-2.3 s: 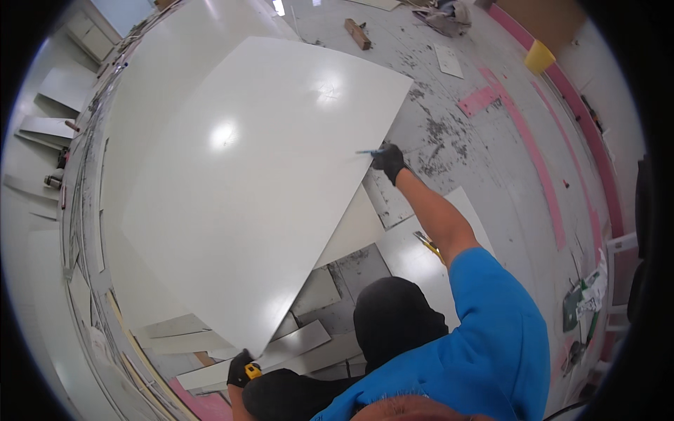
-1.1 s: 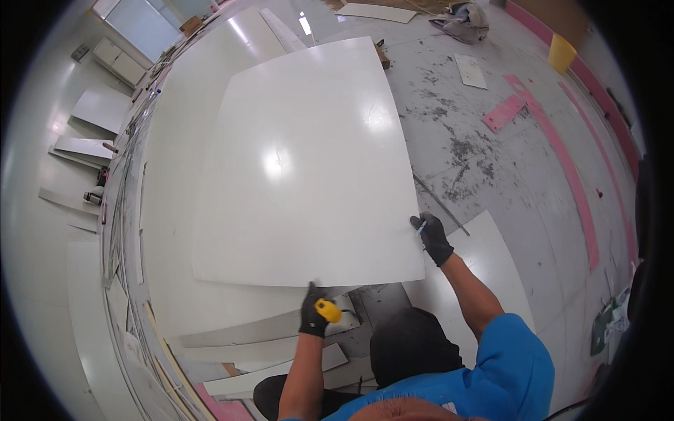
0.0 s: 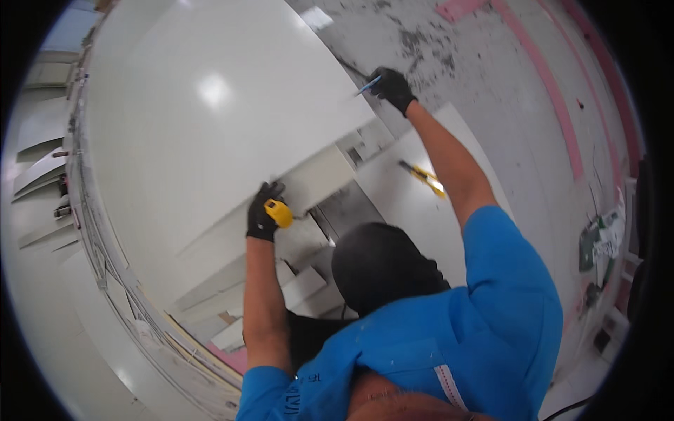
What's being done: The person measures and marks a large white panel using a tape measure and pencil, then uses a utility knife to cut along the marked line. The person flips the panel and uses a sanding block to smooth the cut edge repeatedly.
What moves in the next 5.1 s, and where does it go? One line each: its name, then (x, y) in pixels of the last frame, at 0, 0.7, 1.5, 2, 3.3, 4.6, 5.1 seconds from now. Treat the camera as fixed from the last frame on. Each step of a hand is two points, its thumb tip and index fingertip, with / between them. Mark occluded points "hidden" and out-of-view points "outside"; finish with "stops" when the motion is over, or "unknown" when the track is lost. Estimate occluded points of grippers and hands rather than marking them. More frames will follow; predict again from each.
large white panel: (247, 95) (221, 102) (220, 98) (199, 86) stops
yellow tape measure: (278, 213) (235, 230) (243, 216) (254, 256) hidden (265, 400) outside
blue patterned pencil: (369, 85) (342, 107) (443, 181) (449, 186) (417, 365) (564, 274) hidden
yellow utility knife: (425, 179) (425, 179) (421, 176) (422, 187) (380, 301) (628, 268) hidden
left hand: (266, 186)/(276, 183) (236, 200)/(207, 197) (237, 186)/(213, 180) (256, 227)/(229, 215) (269, 236)/(234, 224) (253, 348)/(274, 340) outside
right hand: (370, 84)/(374, 82) (331, 103)/(347, 101) (434, 179)/(447, 160) (439, 190)/(446, 181) (409, 330)/(417, 290) (552, 263)/(560, 258) outside

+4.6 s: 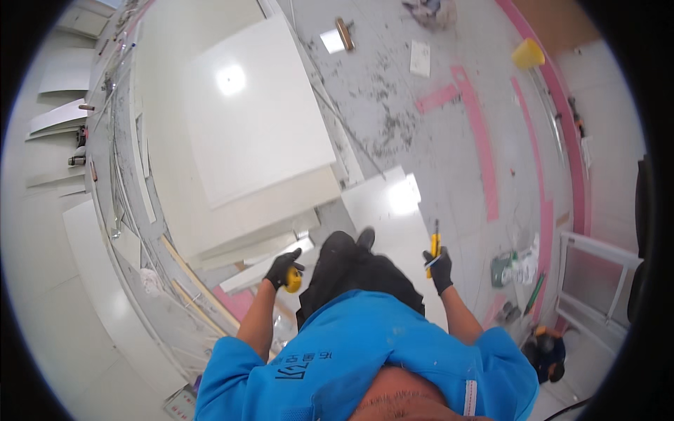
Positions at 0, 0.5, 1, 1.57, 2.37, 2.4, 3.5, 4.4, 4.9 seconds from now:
yellow tape measure: (293, 280) (374, 192) (374, 154) (408, 144) (419, 169) (416, 170) (333, 99) (367, 199) (365, 201)
blue patterned pencil: (434, 260) (396, 148) (351, 30) (364, 39) (377, 49) (378, 51) (382, 39) (316, 48) (320, 44)
yellow utility knife: (434, 247) (376, 135) (334, 22) outside (348, 52) (349, 54) (356, 40) (302, 63) (310, 57)
left hand: (298, 250)/(301, 254) (374, 141)/(376, 145) (355, 102)/(357, 104) (365, 109)/(375, 108) (384, 150)/(393, 150) (381, 151)/(390, 151) (315, 85)/(321, 88) (346, 179)/(355, 185) (352, 183)/(355, 187)
right hand: (426, 252)/(433, 252) (375, 133)/(369, 143) (343, 39)/(341, 42) (324, 11)/(326, 12) (366, 53)/(366, 52) (368, 57)/(368, 56) (369, 52)/(367, 51) (302, 57)/(301, 57) (307, 56)/(305, 55)

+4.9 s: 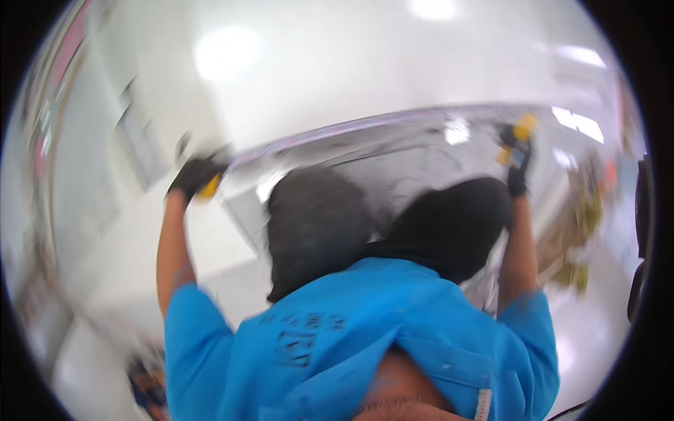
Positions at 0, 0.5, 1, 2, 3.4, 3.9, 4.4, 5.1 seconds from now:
large white panel: (363, 53) (363, 53) (363, 53) (363, 53) (363, 53) outside (415, 7) (431, 8)
yellow tape measure: (209, 186) (315, 115) (395, 77) (509, 117) (514, 125) (496, 197) stops
blue patterned pencil: (518, 156) (466, 188) (433, 207) (572, 160) hidden hidden hidden hidden
yellow utility knife: (517, 138) (461, 183) (432, 205) (446, 204) stops
wooden hand plane: (501, 186) (501, 186) (501, 186) (501, 186) (501, 186) (508, 185) (526, 176) (547, 113)
left hand: (224, 173)/(220, 177) (336, 94)/(330, 107) (396, 55)/(388, 65) (497, 82)/(488, 89) (486, 87)/(484, 90) (478, 59)/(489, 40) (478, 62)/(490, 45) unknown
right hand: (501, 119)/(500, 114) (437, 198)/(441, 200) (440, 204)/(444, 206) (574, 190)/(573, 178) (514, 128)/(515, 110) (473, 177)/(482, 182) (505, 182)/(502, 179) (546, 111)/(537, 105)

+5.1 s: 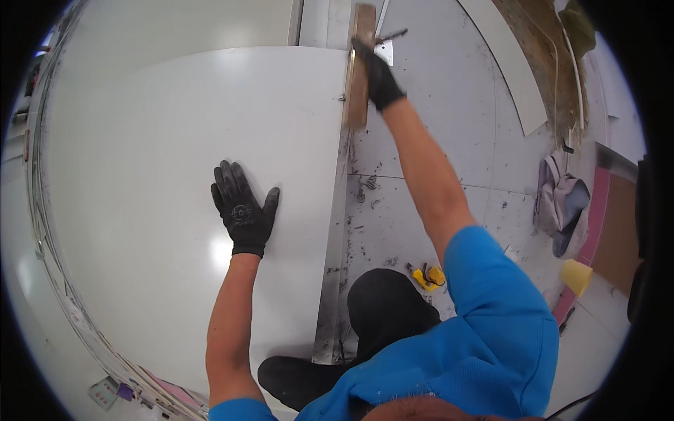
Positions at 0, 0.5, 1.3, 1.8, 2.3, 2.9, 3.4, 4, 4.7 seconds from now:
wooden hand plane: (359, 66) (364, 51) (343, 173) (350, 143) (340, 174) (350, 80) (338, 184) (331, 275) (330, 276)
right hand: (358, 46)/(347, 47) (362, 33)/(353, 34) (337, 161)/(339, 148) (351, 126)/(348, 122) (337, 166)/(357, 155) (347, 75)/(351, 85) (336, 183)/(350, 178) (327, 271)/(339, 260) (319, 279)/(333, 268)

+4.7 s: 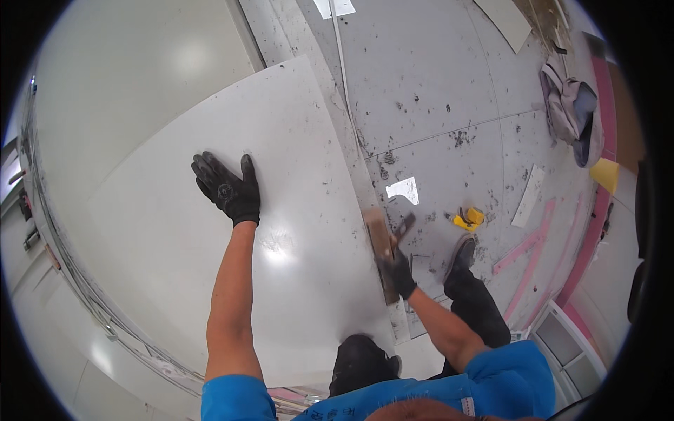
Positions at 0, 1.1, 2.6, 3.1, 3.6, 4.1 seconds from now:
wooden hand plane: (382, 256) (342, 106) (373, 217) (374, 231) (392, 304) (359, 159)
left hand: (244, 157)/(203, 152) (249, 160)/(207, 154) (243, 151)/(201, 147) (294, 228)/(258, 219) (295, 235)/(259, 226) (300, 236)/(262, 228)
right hand: (373, 256)/(382, 240) (336, 98)/(339, 91) (366, 209)/(371, 202) (365, 221)/(372, 206) (391, 299)/(398, 283) (324, 44)/(320, 56)

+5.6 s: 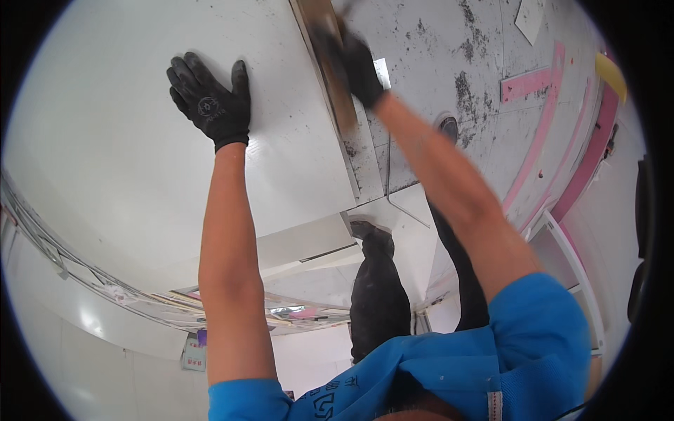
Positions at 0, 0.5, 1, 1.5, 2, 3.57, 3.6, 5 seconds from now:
large white panel: (195, 111) (195, 111) (195, 111) (195, 111) (153, 154) (104, 320) (103, 318) (160, 106)
wooden hand plane: (329, 58) (349, 134) (377, 212) (376, 49) (390, 69) (390, 69) (390, 69) (352, 45)
left hand: (240, 62)/(190, 54) (235, 63)/(185, 56) (234, 58)/(183, 53) (231, 47)/(188, 41) (252, 200)/(255, 188) (166, 383)/(145, 364) (163, 381)/(142, 362) (218, 77)/(178, 74)
right hand: (304, 4)/(311, 5) (340, 125)/(350, 102) (373, 201)/(379, 186) (374, 59)/(383, 27) (325, 134)/(331, 136) (589, 342)/(447, 330) (588, 343)/(449, 328) (351, 55)/(348, 48)

